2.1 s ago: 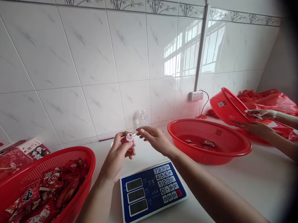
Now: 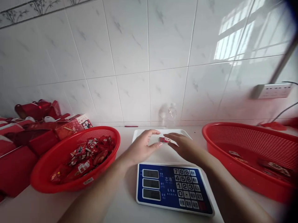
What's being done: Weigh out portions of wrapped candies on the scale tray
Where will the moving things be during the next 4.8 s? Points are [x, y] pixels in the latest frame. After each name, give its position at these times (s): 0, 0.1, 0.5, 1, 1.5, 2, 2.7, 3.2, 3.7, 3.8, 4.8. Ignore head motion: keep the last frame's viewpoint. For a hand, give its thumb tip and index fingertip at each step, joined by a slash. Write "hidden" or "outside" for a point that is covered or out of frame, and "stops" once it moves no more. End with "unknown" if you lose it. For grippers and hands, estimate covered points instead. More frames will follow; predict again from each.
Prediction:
red candy packet with white lettering: hidden hidden hidden hidden hidden hidden hidden hidden [146, 148] [149, 147] [159, 142]
dark red candy packet: hidden hidden hidden hidden hidden hidden hidden hidden [159, 135] [161, 134] [174, 146]
left hand: [161, 142]/[161, 134] [150, 140]/[151, 132] [100, 159]/[96, 151] [102, 156]/[99, 151] [92, 163]/[90, 154] unknown
right hand: [168, 142]/[162, 138] [168, 141]/[163, 135] [171, 141]/[165, 132] [173, 129]/[185, 105] [169, 133]/[171, 115] [169, 132]/[173, 115] [168, 137]/[167, 125] [167, 138]/[164, 128] [163, 135]/[158, 130] [165, 134]/[160, 132] [179, 141]/[171, 138]

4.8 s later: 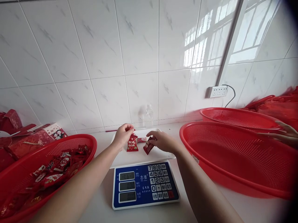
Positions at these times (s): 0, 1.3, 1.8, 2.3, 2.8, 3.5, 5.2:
red candy packet with white lettering: [133, 144] [134, 151] stops
dark red candy packet: [149, 145] [144, 148] [146, 148] stops
left hand: [135, 129]/[134, 128] [130, 126]/[128, 128] [133, 137]/[133, 136] [131, 132]/[130, 131] [136, 132]/[134, 133] [136, 137]/[134, 140] [63, 151]/[65, 148]
right hand: [151, 140]/[146, 138] [135, 139]/[134, 138] [147, 140]/[150, 145] [142, 140]/[144, 144] [145, 141]/[143, 140] [147, 146]/[144, 143] [146, 145]/[143, 142]

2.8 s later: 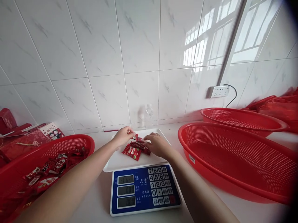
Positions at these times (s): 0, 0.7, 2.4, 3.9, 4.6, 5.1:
left hand: [135, 133]/[134, 134] [136, 138]/[133, 141] [57, 154]/[59, 150] [56, 185]/[74, 164] [64, 183]/[75, 167] [59, 182]/[66, 167]
right hand: [145, 143]/[143, 141] [147, 148]/[144, 144] [146, 147]/[143, 144] [144, 149]/[141, 144] [141, 137]/[141, 126] [140, 140]/[140, 131]

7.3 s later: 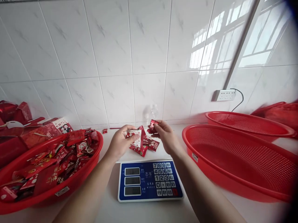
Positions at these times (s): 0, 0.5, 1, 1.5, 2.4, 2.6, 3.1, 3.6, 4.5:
white and red candy packet: [136, 139] [138, 142] [134, 136] [133, 138] [128, 143] stops
slim dark red candy packet: [153, 126] [147, 133] [151, 127] [166, 114] hidden hidden hidden hidden hidden
small red square candy: hidden hidden hidden hidden hidden [138, 138] [113, 127] [109, 127] [112, 128]
small red candy with cartoon face: hidden hidden hidden hidden hidden [140, 148] [111, 137] [108, 139] [111, 139]
left hand: [139, 135]/[137, 130] [138, 139]/[138, 131] [130, 136]/[132, 135] [135, 135]/[135, 132] [146, 141]/[149, 137] [137, 133]/[141, 134] [109, 121]/[112, 123] [104, 121]/[109, 123] [106, 122]/[110, 124]
right hand: [154, 124]/[153, 125] [145, 134]/[148, 137] [155, 127]/[158, 131] [172, 116]/[174, 119] [143, 131]/[135, 131] [147, 127]/[139, 124] [139, 153]/[137, 149] [122, 155]/[123, 150] [195, 155]/[191, 149]

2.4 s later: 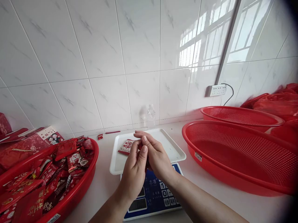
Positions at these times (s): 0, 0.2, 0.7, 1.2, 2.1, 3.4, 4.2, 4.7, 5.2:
red candy packet with white lettering: [140, 156] [140, 156] [140, 156] [140, 156] [140, 156] [175, 134] hidden hidden hidden
dark red candy packet: [154, 149] [154, 149] [154, 149] [154, 149] [154, 149] [154, 149] [141, 145] [164, 133] [197, 144]
small red square candy: hidden [138, 144] [107, 134] [102, 136] [107, 136] [108, 139] [107, 138] [108, 138] [105, 139]
small red candy with cartoon face: hidden [142, 156] [106, 147] [102, 151] [106, 149] [107, 153] [105, 152] stops
left hand: [147, 146]/[150, 141] [136, 138]/[140, 138] [101, 128]/[106, 130] [95, 129]/[102, 130] [98, 129]/[104, 131] [104, 131]/[108, 133] [101, 130]/[105, 132] stops
right hand: [143, 136]/[133, 136] [147, 130]/[137, 127] [140, 159]/[136, 155] [121, 163]/[121, 157] [198, 154]/[193, 148] [180, 134]/[170, 125] [138, 151]/[138, 137] [162, 134]/[161, 132] unknown

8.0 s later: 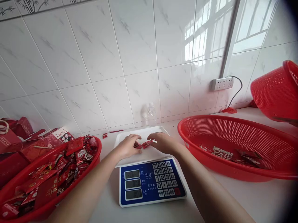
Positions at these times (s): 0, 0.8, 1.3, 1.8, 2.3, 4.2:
left hand: [142, 150]/[143, 140] [136, 133]/[135, 132] [93, 162]/[99, 154] [104, 141]/[104, 137] [109, 132]/[103, 133] [77, 179]/[81, 179]
right hand: [151, 142]/[147, 140] [147, 142]/[145, 137] [148, 138]/[147, 132] [147, 128]/[143, 123] [153, 121]/[150, 119] [152, 139]/[147, 132]

